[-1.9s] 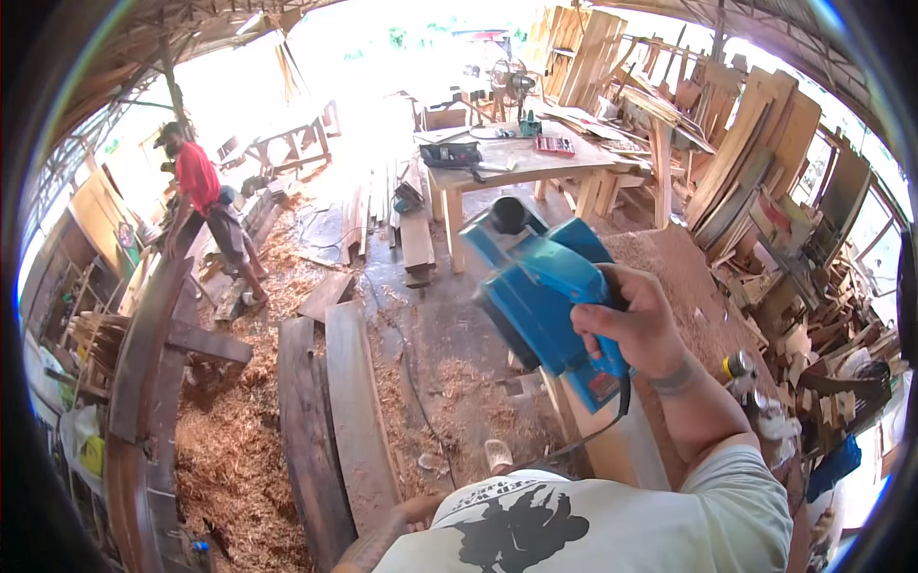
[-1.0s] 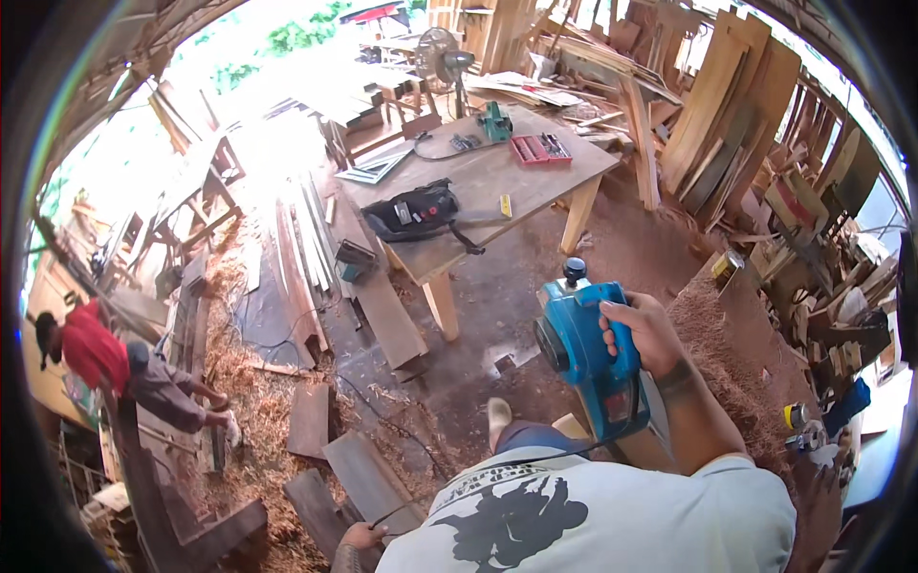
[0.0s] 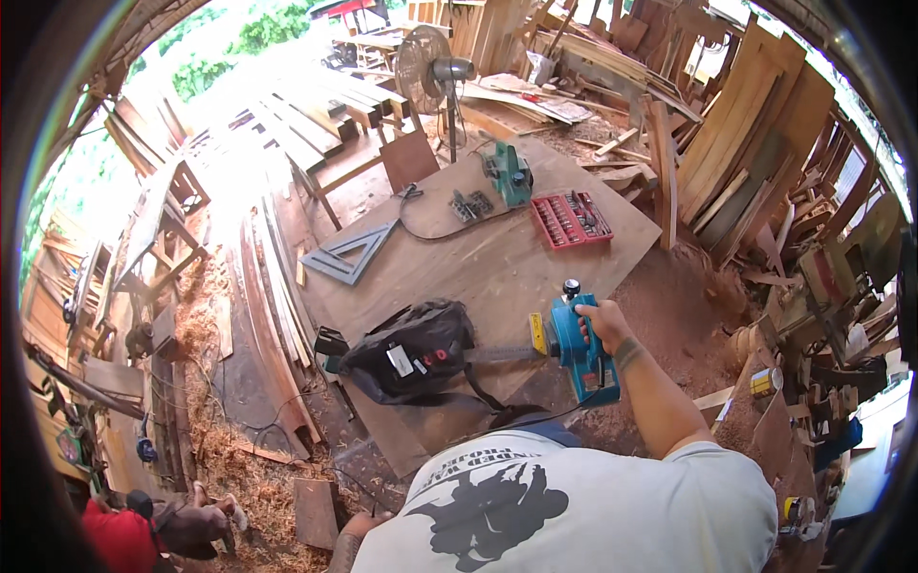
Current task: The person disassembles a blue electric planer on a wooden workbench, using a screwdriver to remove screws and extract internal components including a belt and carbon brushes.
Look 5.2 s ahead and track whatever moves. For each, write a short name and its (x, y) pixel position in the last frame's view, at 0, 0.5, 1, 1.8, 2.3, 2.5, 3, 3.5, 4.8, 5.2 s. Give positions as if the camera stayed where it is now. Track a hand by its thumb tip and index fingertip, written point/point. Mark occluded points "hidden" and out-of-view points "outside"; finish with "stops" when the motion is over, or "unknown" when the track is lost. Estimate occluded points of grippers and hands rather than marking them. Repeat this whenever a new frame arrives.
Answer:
blue electric planer: (579, 341) (549, 244) (549, 254) (534, 270) stops
black power cord: (531, 421) (490, 428) (503, 365) (573, 358) (572, 329) (556, 386) (559, 361) (562, 333) (575, 356) (534, 310)
left hand: (388, 517)/(380, 529) (443, 501)/(442, 523) (518, 418)/(518, 428) (573, 376)/(563, 382) (576, 349)/(567, 355) (558, 418)/(551, 427) (544, 378)/(540, 387) (570, 355)/(560, 364) (586, 390)/(575, 399) (582, 422)/(571, 429)
right hand: (576, 308)/(577, 314) (535, 255)/(543, 260) (551, 316)/(539, 292) (546, 312)/(530, 301) (581, 312)/(582, 307) (560, 283)/(571, 277) (601, 242)/(589, 254) (574, 278)/(571, 279) (601, 321)/(585, 324) (569, 259)/(566, 267)

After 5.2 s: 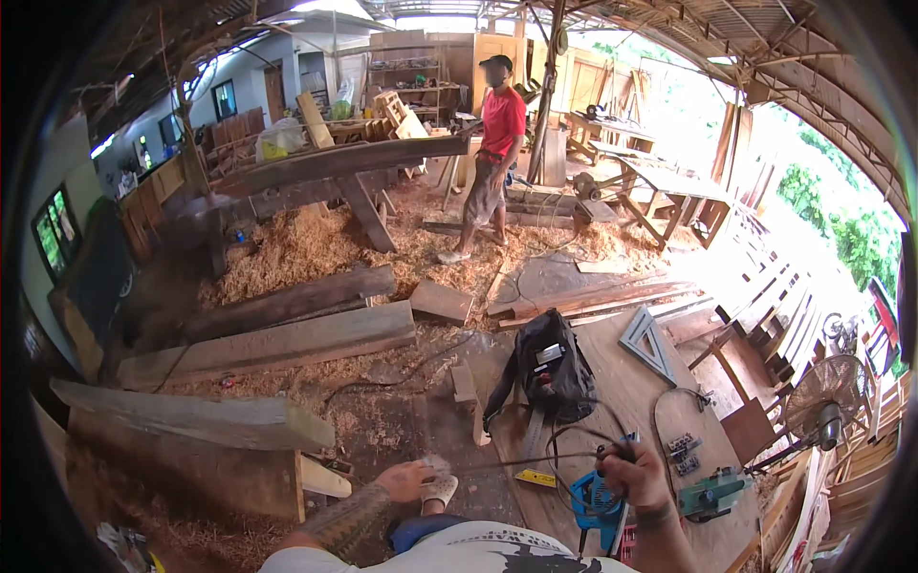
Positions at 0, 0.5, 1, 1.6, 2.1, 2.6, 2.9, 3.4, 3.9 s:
black power cord: (567, 451) (620, 438) (591, 463) (550, 489) (531, 494) (532, 466) (506, 488) (473, 477) (485, 477)
left hand: (436, 488)/(434, 480) (450, 489)/(447, 452) (487, 487)/(482, 475) (444, 449)/(439, 455) (437, 443)/(429, 446) (430, 428)/(418, 440) (435, 430)/(432, 433) (393, 400)/(382, 419) (395, 383)/(386, 400)
right hand: (607, 460)/(600, 462) (673, 462)/(664, 448) (647, 519)/(635, 497) (591, 533)/(576, 515) (552, 542)/(544, 525) (543, 517)/(537, 506) (512, 504)/(512, 496) (487, 524)/(492, 517) (489, 530)/(493, 522)

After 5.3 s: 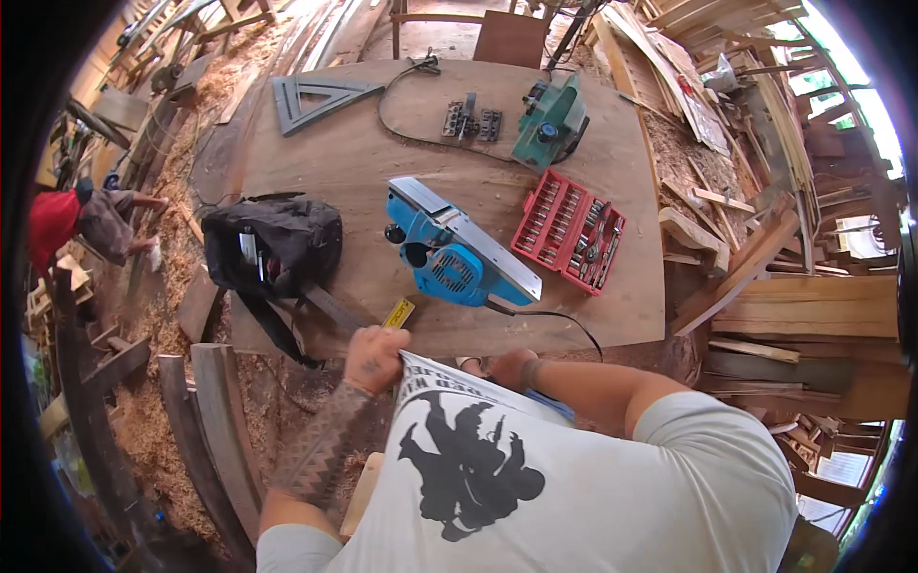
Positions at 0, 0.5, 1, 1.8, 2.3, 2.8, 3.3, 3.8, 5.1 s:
blue electric planer: (456, 251) (456, 251) (457, 255) (456, 249) (456, 257) (442, 263) (443, 274) (463, 278) (432, 308)
black-handled screwdriver: hidden hidden (479, 103) (493, 133) (505, 151) (490, 194) (513, 274) (508, 285) (445, 248)
left hand: (404, 349)/(399, 350) (418, 332)/(414, 327) (429, 307)/(419, 293) (439, 281)/(433, 263) (431, 279)/(424, 272) (422, 282)/(425, 271) (406, 286)/(412, 277) (428, 295)/(399, 306) (371, 353)/(366, 356)
right hand: (501, 386)/(502, 380) (533, 278)/(529, 285) (469, 109)/(484, 115) (499, 122)/(500, 125) (522, 122)/(524, 113) (508, 179)/(517, 164) (515, 252)/(504, 232) (508, 264)/(501, 249) (462, 265)/(455, 259)

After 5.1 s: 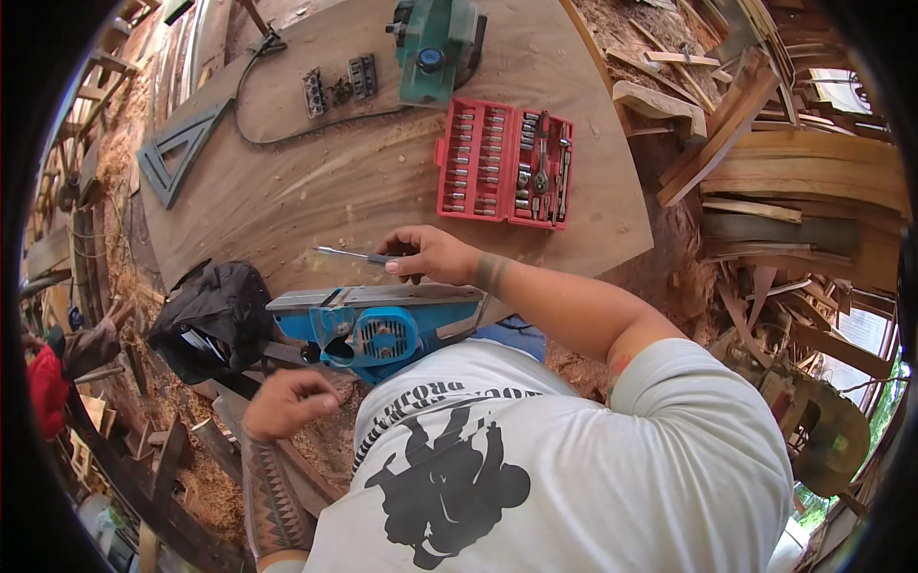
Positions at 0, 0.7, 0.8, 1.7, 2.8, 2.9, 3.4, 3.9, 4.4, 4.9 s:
blue electric planer: (376, 328) (360, 325) (359, 327) (381, 310) (381, 298) (380, 298) (383, 290) stops
black-handled screwdriver: (361, 256) (365, 330) (369, 326) (395, 351) (382, 337) (381, 335) (379, 340) (385, 349) (396, 322) (404, 327)
left hand: (337, 411)/(336, 408) (360, 345)/(352, 332) (350, 343)/(342, 328) (393, 349)/(372, 332) (406, 338)/(385, 339) (409, 340)/(389, 343) (413, 343)/(395, 340) (414, 345)/(395, 345) (412, 346)/(393, 348) (403, 347)/(396, 347)
right hand: (387, 270)/(380, 259) (385, 347)/(374, 332) (392, 342)/(378, 323) (406, 355)/(405, 337) (383, 339)/(395, 306) (384, 340)/(393, 307) (390, 351)/(388, 325) (406, 353)/(400, 336) (408, 329)/(401, 303) (417, 345)/(434, 323)

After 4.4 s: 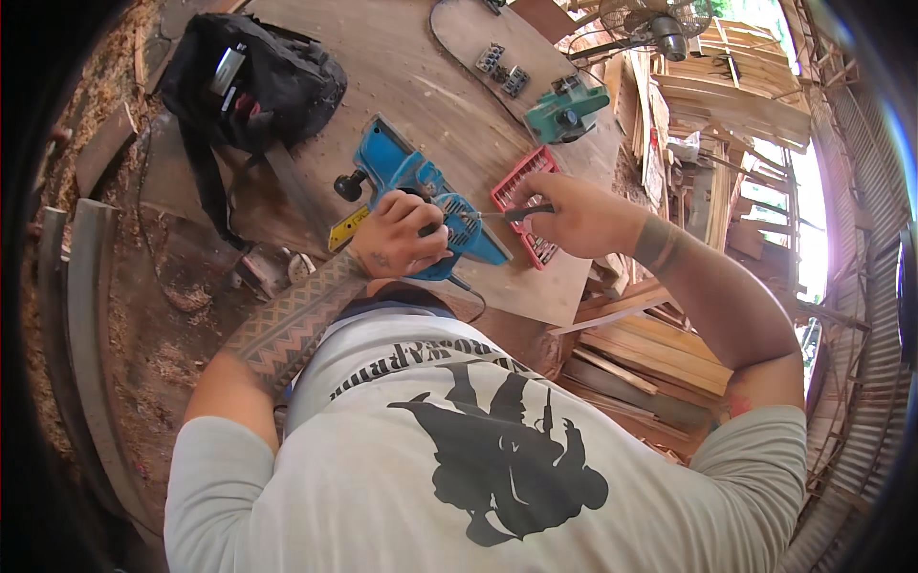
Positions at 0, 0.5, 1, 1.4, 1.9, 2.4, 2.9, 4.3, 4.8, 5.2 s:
blue electric planer: (422, 201) (418, 195) (417, 194) (415, 192) (417, 193) (418, 193) (425, 214) (454, 240) (456, 237) (448, 234)
black-handled screwdriver: (511, 213) (511, 221) (508, 221) (516, 228) (509, 219) (500, 215) (494, 216) (496, 198) (480, 193) (494, 205)
left hand: (443, 255)/(440, 241) (437, 250)/(444, 242) (442, 255)/(442, 244) (435, 252)/(439, 248) (435, 251)/(438, 246) (443, 253)/(438, 241) (492, 226)/(501, 208) (490, 199)/(483, 181) (487, 195)/(474, 175) (461, 193)/(453, 173)
right hand: (533, 220)/(522, 206) (531, 233)/(535, 233) (534, 230)/(527, 224) (540, 243)/(536, 233) (555, 237)/(541, 212) (533, 232)/(536, 217) (531, 237)/(513, 230) (500, 207)/(489, 191) (494, 196)/(487, 171) (493, 212)/(492, 202)

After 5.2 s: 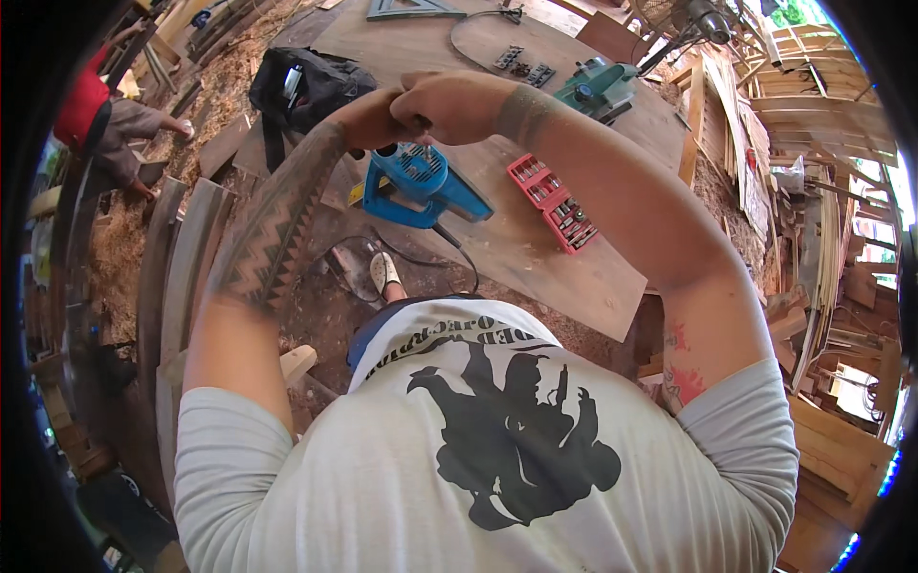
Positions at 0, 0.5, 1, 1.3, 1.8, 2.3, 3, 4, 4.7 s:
blue electric planer: (419, 178) (421, 178) (419, 181) (420, 183) (418, 180) (422, 180) (424, 178) (396, 181) (429, 177)
black-handled screwdriver: (420, 129) (419, 133) (418, 122) (420, 129) (425, 140) (430, 136) (433, 140) (405, 142) (435, 133)
left hand: (422, 139)/(420, 126) (440, 146)/(443, 118) (435, 112)/(447, 119) (443, 140)/(438, 128) (435, 131)/(428, 124) (441, 140)/(439, 126) (442, 139)/(445, 120) (401, 144)/(421, 136) (454, 155)/(439, 148)
right hand: (419, 135)/(419, 127) (416, 129)/(416, 117) (411, 133)/(420, 116) (425, 128)/(413, 118) (410, 120)/(413, 106) (441, 132)/(428, 126) (427, 138)/(406, 118) (398, 144)/(422, 124) (428, 127)/(452, 111)

